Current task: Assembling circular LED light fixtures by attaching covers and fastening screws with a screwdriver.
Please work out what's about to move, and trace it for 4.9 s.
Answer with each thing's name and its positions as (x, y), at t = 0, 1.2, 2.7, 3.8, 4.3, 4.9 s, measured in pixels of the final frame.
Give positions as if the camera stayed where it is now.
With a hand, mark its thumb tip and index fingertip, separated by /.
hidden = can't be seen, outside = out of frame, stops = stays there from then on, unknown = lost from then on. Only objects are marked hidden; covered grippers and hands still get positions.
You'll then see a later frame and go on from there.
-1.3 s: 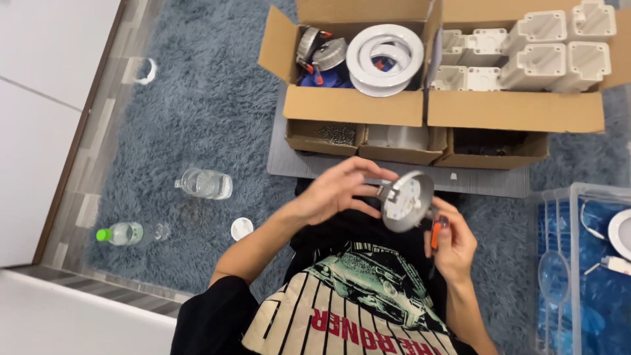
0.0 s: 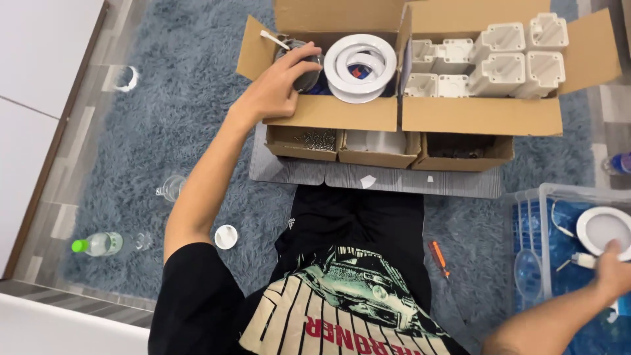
white plastic trim ring: (605, 233) hidden (339, 203) (326, 200) (317, 185) (274, 109)
frosted white diffuser disc: (607, 233) hidden (345, 204) (326, 221) (339, 204) (381, 137)
round grey metal LED housing with white wire: hidden hidden (352, 214) (385, 236) stops
left hand: (286, 87)/(319, 71) (370, 230)/(384, 230) (321, 207)/(356, 181) (301, 200)/(338, 182) (311, 201)/(320, 173) (278, 132)/(267, 102)

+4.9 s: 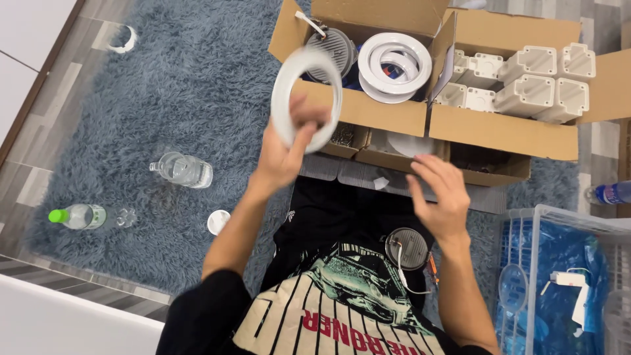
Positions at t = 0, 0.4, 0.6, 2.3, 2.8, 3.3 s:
white plastic trim ring: (307, 101) (396, 65) stops
round grey metal LED housing with white wire: (406, 248) (404, 248) (400, 246) (331, 48) stops
left hand: (312, 126)/(305, 93) (400, 97)/(404, 67) (406, 122)/(406, 75) (291, 79)/(325, 36) unknown
right hand: (411, 172)/(413, 164) (387, 235)/(392, 214) (381, 256)/(393, 224) (359, 235)/(357, 230) (350, 239)/(356, 233) (345, 238)/(351, 231)

